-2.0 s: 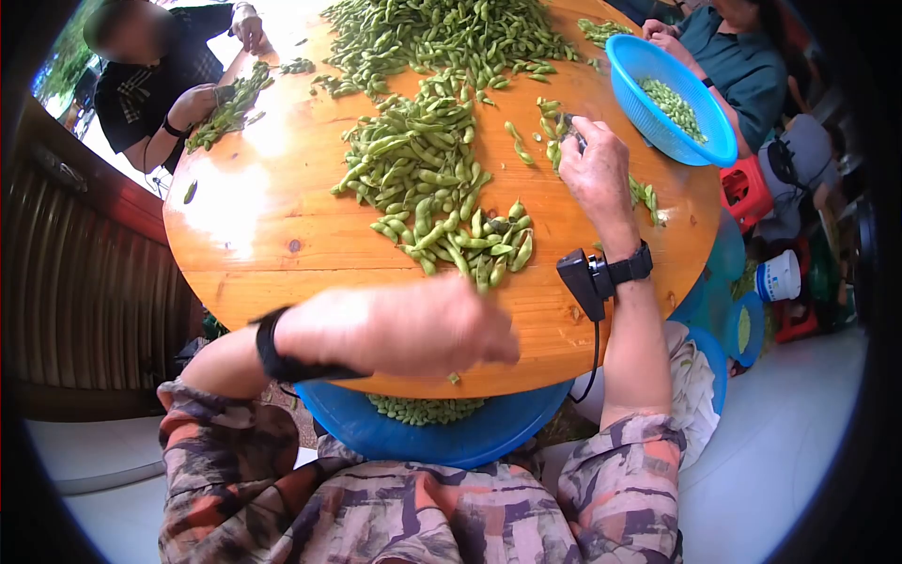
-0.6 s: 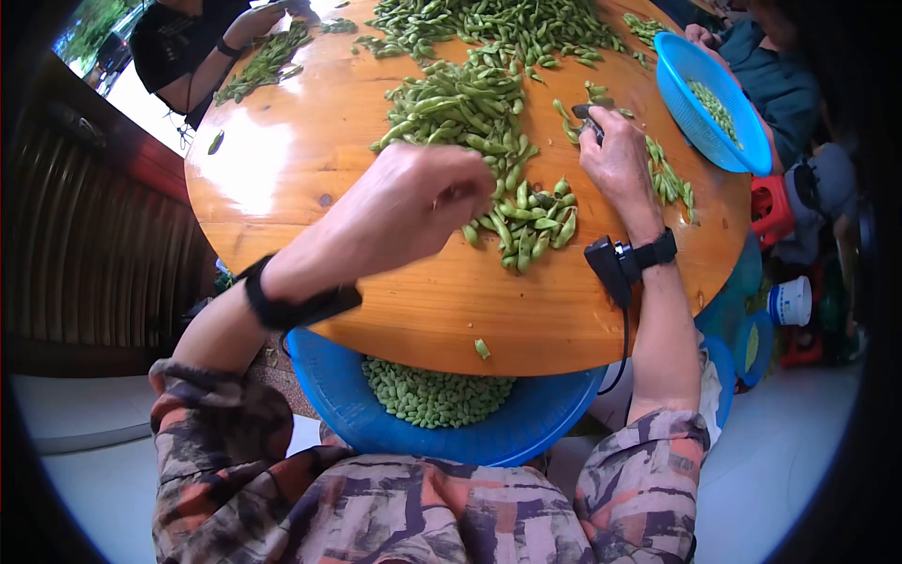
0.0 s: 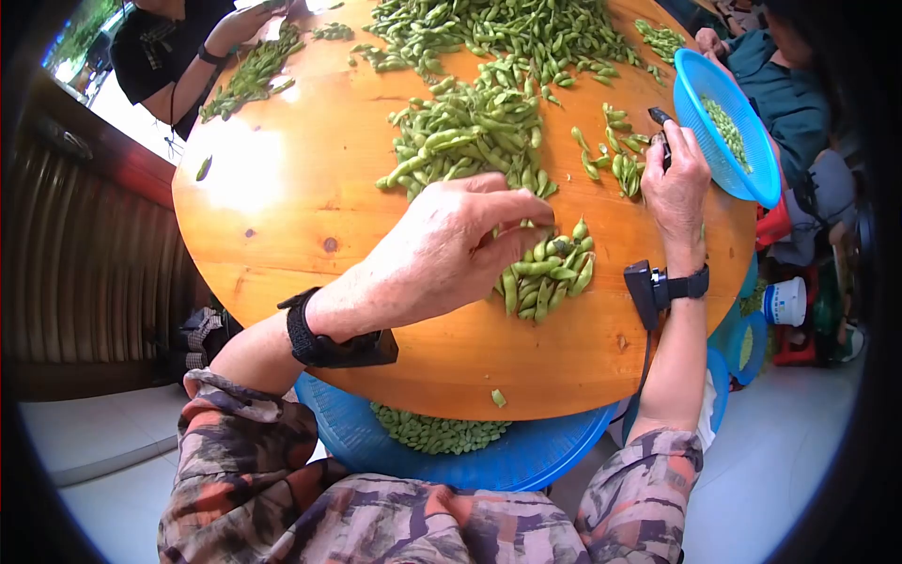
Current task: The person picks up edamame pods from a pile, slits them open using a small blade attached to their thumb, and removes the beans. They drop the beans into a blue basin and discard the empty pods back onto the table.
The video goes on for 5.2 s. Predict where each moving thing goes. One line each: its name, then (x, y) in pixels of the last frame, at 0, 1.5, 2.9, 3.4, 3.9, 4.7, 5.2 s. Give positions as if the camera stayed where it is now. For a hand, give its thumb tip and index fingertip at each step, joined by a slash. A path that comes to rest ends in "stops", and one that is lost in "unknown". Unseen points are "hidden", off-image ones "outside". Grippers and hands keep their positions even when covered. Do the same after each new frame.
small black-handled blade: (664, 147) (574, 200) (586, 152) (574, 166) (575, 174) (584, 152) (566, 159)
green edamame pod: hidden (531, 190) (553, 143) (542, 159) (540, 165) (545, 148) (527, 148)
left hand: (523, 237)/(534, 220) (525, 203)/(515, 200) (410, 483)/(432, 463) (423, 494)/(454, 473) (415, 497)/(463, 478) (541, 167)/(521, 154) (529, 155)/(525, 171)
right hand: (661, 141)/(661, 119) (558, 204)/(544, 185) (583, 142)/(566, 130) (567, 153)/(571, 160) (564, 158)/(564, 164) (567, 156)/(550, 151) (552, 168)/(539, 157)

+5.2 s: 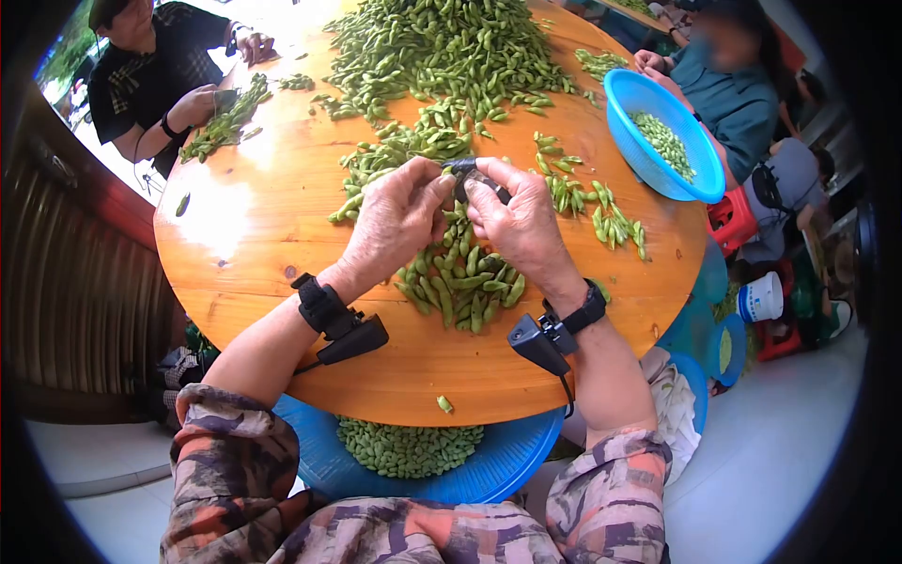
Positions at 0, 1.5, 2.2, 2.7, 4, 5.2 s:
right hand: (471, 191)/(460, 183) (472, 185)/(456, 187) (472, 189)/(454, 188) (464, 198)/(447, 197) (487, 182)/(468, 180) (467, 188)/(454, 189)

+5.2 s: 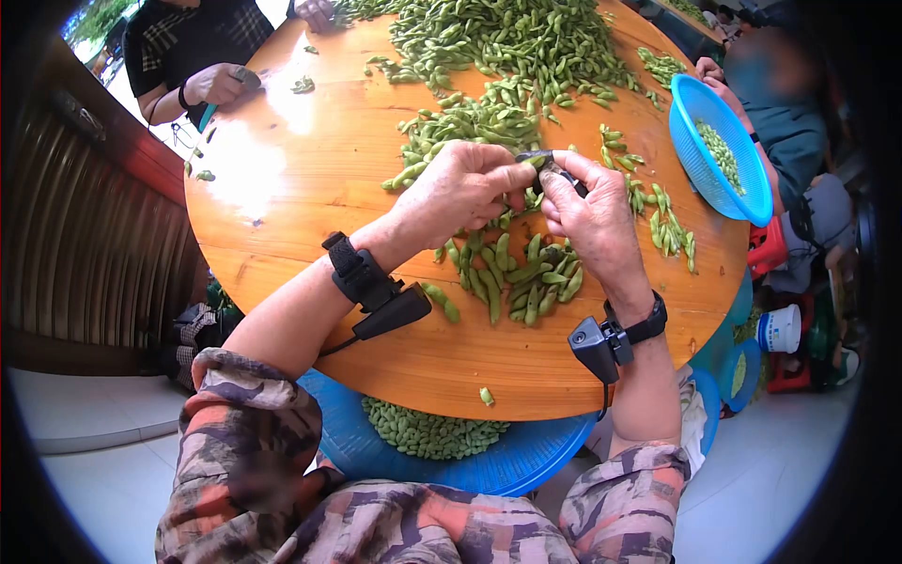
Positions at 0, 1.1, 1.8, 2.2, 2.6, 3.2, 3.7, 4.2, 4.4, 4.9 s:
small black-handled blade: (560, 175) (563, 185) (622, 159) (622, 155) (590, 163) (568, 178) (564, 184) (540, 198) (565, 179) (561, 169)
green edamame pod: (533, 165) (524, 169) (615, 140) hidden hidden hidden hidden hidden hidden hidden
green edamame pod: (441, 300) (441, 300) (441, 300) (448, 305) (553, 191) (535, 179) (527, 198) (521, 181) (519, 174) (540, 147)
left hand: (524, 171)/(521, 193) (526, 177)/(531, 189) (529, 411)/(542, 411) (439, 304)/(458, 295) (542, 199)/(535, 209) (528, 175)/(527, 189) (530, 181)/(527, 200) (495, 188)/(499, 182) (505, 189)/(524, 184) (520, 161)/(519, 181)
right hand: (543, 172)/(529, 171) (542, 177)/(541, 164) (620, 169)/(621, 158) (620, 157)/(624, 135) (586, 165)/(563, 146) (559, 178)/(536, 166) (543, 186)/(529, 174) (532, 191)/(521, 172) (547, 178)/(539, 161) (565, 159)/(545, 150)

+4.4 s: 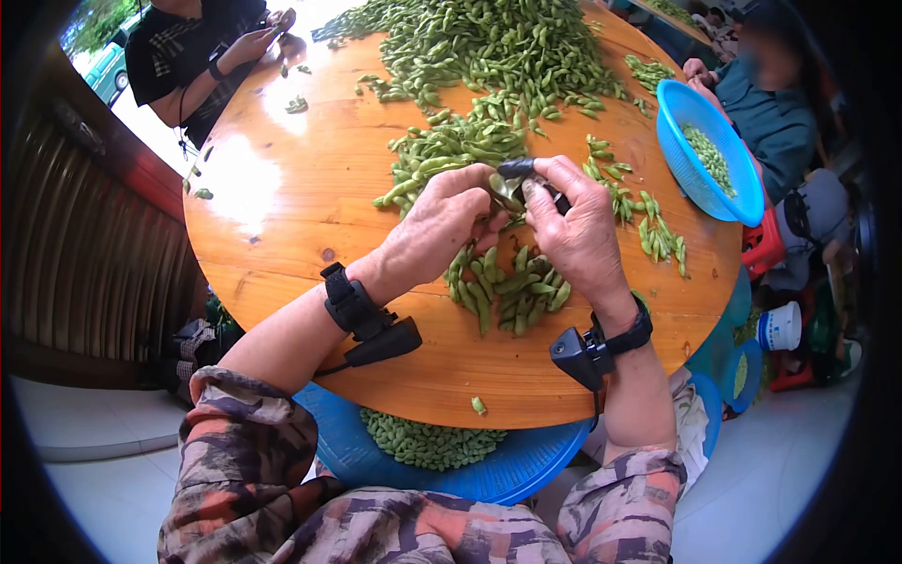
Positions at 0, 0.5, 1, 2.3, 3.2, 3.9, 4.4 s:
small black-handled blade: (548, 190) (543, 181) (544, 191) (553, 183) (584, 167) (576, 172) (570, 175)
green edamame pod: (503, 188) (522, 161) (530, 171) (495, 171) (542, 147) hidden hidden
left hand: (490, 203)/(509, 197) (503, 175)/(503, 195) (505, 177)/(502, 207) (490, 172)/(499, 177) (503, 184)/(519, 187) (517, 208)/(512, 207) (535, 173)/(534, 174)
right hand: (530, 190)/(522, 174) (546, 171)/(528, 164) (540, 180)/(518, 172) (520, 191)/(520, 162) (571, 168)/(570, 144) (601, 186)/(603, 185) (562, 178)/(543, 171)

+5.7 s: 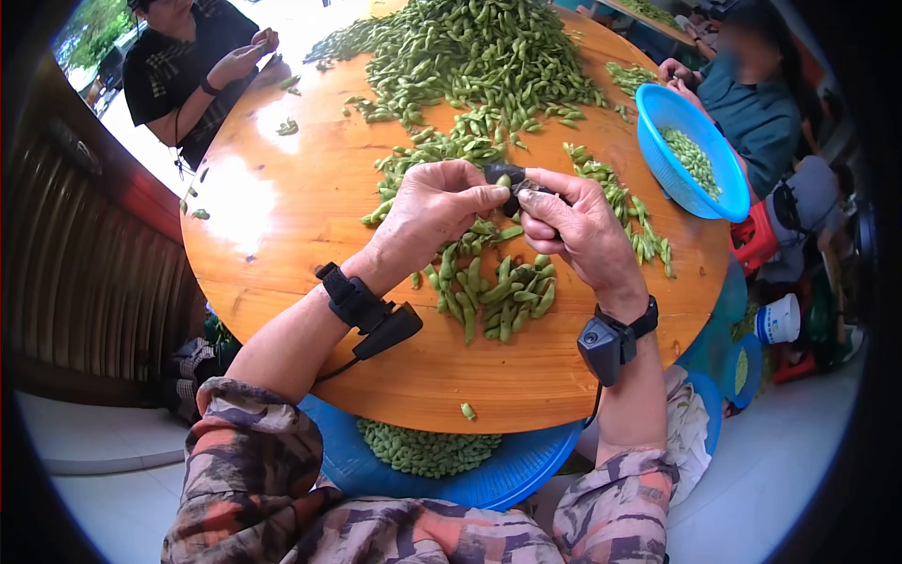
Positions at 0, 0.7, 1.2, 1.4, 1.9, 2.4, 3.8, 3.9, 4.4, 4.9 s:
small black-handled blade: (530, 192) (533, 196) (532, 200) (533, 197) (582, 180) (576, 178) (537, 194) (537, 194) (541, 193) (552, 174)
green edamame pod: (503, 183) (508, 192) (502, 199) (500, 202) hidden hidden hidden hidden hidden hidden
green edamame pod: hidden hidden hidden hidden hidden hidden (505, 192) (508, 193) (513, 185) (518, 176)
left hand: (498, 189)/(488, 201) (500, 188)/(490, 202) (503, 201)/(486, 218) (493, 212)/(506, 216) (493, 412)/(502, 415) (509, 210)/(514, 202) (505, 199)/(496, 205) (505, 198)/(495, 206) (512, 195)/(507, 211) (507, 185)/(515, 200)
right hand: (524, 195)/(500, 188) (532, 196)/(507, 186) (519, 207)/(503, 203) (523, 203)/(511, 191) (585, 192)/(581, 179) (579, 187)/(576, 177) (525, 197)/(508, 189) (529, 198)/(508, 189) (524, 203)/(509, 194) (541, 176)/(527, 163)

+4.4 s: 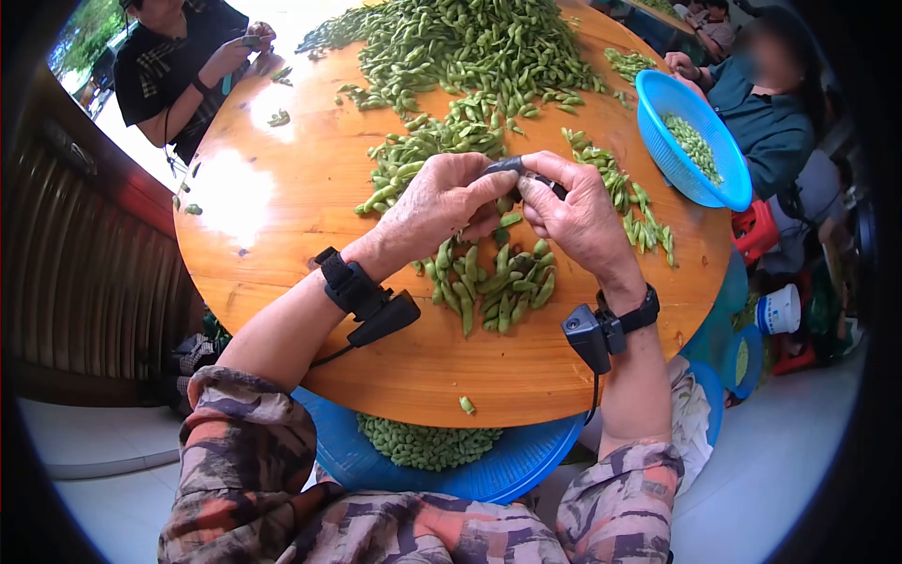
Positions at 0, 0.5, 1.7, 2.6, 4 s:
small black-handled blade: (540, 179) (551, 159) (528, 179) (522, 190) (531, 179)
green edamame pod: (511, 170) (515, 162) (500, 164) (491, 163) hidden
left hand: (510, 182)/(505, 198) (505, 171)/(512, 186) (501, 177)/(497, 185) (491, 166)/(496, 184) (483, 171)/(486, 173)
right hand: (523, 189)/(507, 180) (540, 161)/(524, 148) (515, 179)/(498, 179) (512, 183)/(505, 167) (523, 179)/(504, 177)

